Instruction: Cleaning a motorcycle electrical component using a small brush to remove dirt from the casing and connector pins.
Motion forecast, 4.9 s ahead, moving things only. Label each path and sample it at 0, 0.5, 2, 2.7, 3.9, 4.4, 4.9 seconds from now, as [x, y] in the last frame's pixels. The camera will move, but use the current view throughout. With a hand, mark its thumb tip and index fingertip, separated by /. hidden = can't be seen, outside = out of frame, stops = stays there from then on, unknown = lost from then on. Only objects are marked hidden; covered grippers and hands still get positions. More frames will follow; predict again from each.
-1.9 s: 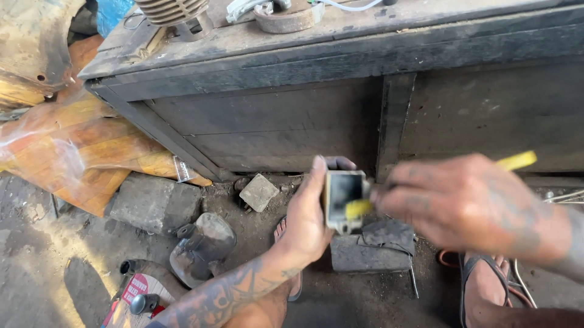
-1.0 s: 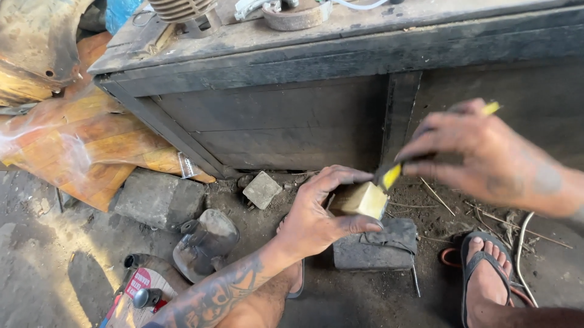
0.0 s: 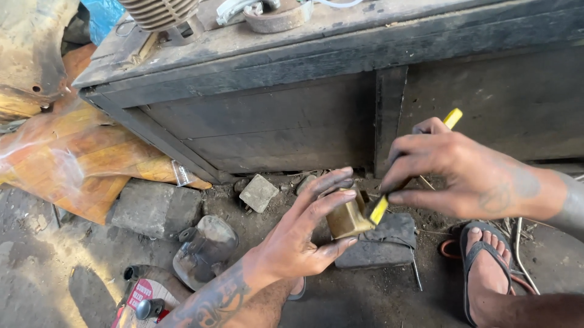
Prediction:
yellowish box-shaped electrical component: [349, 216] [353, 229] [340, 200] [332, 208] [329, 196] [324, 211] [320, 199]
small yellow-handled wire brush: [415, 167] [417, 181] [377, 181] [396, 179] [400, 161] [407, 132] [376, 190]
left hand: [353, 243]/[355, 196] [352, 259]/[350, 198] [343, 228]/[341, 168] [314, 211]/[345, 182] [315, 198]/[337, 174] [309, 227]/[334, 183] [306, 214]/[323, 170]
right hand: [401, 204]/[391, 200] [404, 229]/[393, 225] [371, 239]/[347, 178] [380, 206]/[369, 196] [381, 194]/[373, 182] [390, 140]/[385, 133] [363, 198]/[363, 182]

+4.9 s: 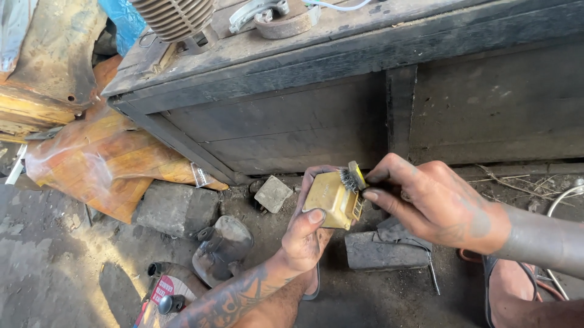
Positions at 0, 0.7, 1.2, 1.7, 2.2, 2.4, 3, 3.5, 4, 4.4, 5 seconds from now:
yellowish box-shaped electrical component: [332, 200] [327, 195] [330, 196] [331, 195] [332, 195] [330, 197] [332, 199] [338, 202] [335, 196] [338, 207] [344, 203]
small yellow-handled wire brush: [388, 191] [388, 209] [387, 214] [389, 203] [389, 197] [388, 211] [390, 203] [392, 203] [411, 160] [419, 162] [430, 179]
left hand: [318, 215]/[335, 172] [321, 210]/[336, 172] [320, 211]/[337, 175] [318, 207]/[335, 174] [316, 204]/[335, 171] [316, 207]/[335, 172] [318, 210]/[338, 174] [325, 208]/[345, 178] [318, 207]/[337, 174] [313, 192]/[358, 188] [317, 174]/[368, 186]
right hand: [375, 199]/[375, 183] [371, 213]/[375, 203] [370, 222]/[376, 209] [371, 208]/[376, 196] [374, 196]/[380, 186] [380, 202]/[380, 185] [389, 212]/[380, 186] [395, 213]/[381, 192] [400, 166]/[401, 139] [411, 191]/[391, 181] [415, 205]/[380, 185]

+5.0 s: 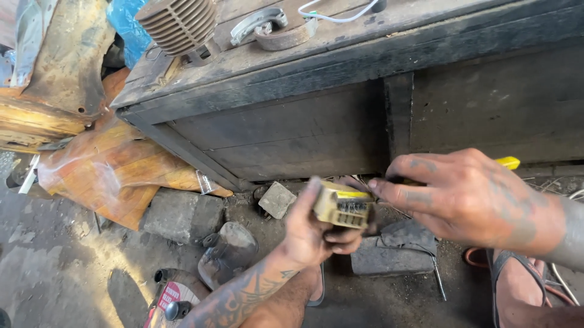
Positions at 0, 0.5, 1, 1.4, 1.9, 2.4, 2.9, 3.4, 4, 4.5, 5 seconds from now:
yellowish box-shaped electrical component: [343, 206] [326, 198] [301, 219] [340, 214] [347, 218] [344, 218] [365, 228] [378, 235] [373, 236] [377, 242] [378, 243]
small yellow-handled wire brush: [424, 180] [420, 184] [433, 138] [425, 161] [409, 188] [424, 189] [422, 182] [434, 170] [438, 206] [429, 216] [428, 210]
left hand: [317, 179]/[367, 189] [296, 173]/[350, 189] [269, 209]/[319, 196] [355, 253]/[342, 189] [362, 259]/[350, 195] [357, 256]/[349, 194] [372, 266]/[369, 205] [389, 276]/[380, 215] [385, 274]/[377, 214] [388, 282]/[381, 221] [384, 283]/[382, 222]
right hand: [411, 206]/[376, 187] [410, 201]/[379, 183] [423, 153]/[415, 137] [407, 176]/[390, 166] [390, 210]/[371, 207] [405, 221]/[388, 220] [414, 218]/[394, 211] [431, 215]/[410, 208] [438, 223]/[409, 214] [431, 241]/[399, 232] [427, 239]/[402, 231]

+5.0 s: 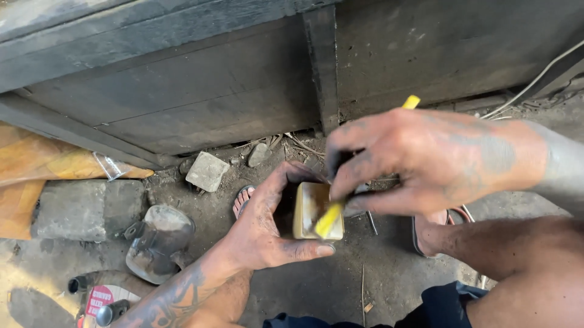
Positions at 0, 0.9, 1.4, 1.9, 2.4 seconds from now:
yellowish box-shaped electrical component: [317, 211] [321, 214] [322, 216] [328, 212] [339, 239]
small yellow-handled wire brush: [367, 168] [370, 125] [368, 136] [379, 149] [423, 155]
left hand: [328, 254]/[319, 187] [327, 256]/[319, 190] [328, 254]/[320, 190] [332, 245]/[326, 184] [341, 254]/[334, 222]
right hand: [368, 199]/[342, 195] [365, 180]/[343, 177] [364, 184]/[342, 177] [371, 187]/[347, 178] [410, 187]/[386, 170]

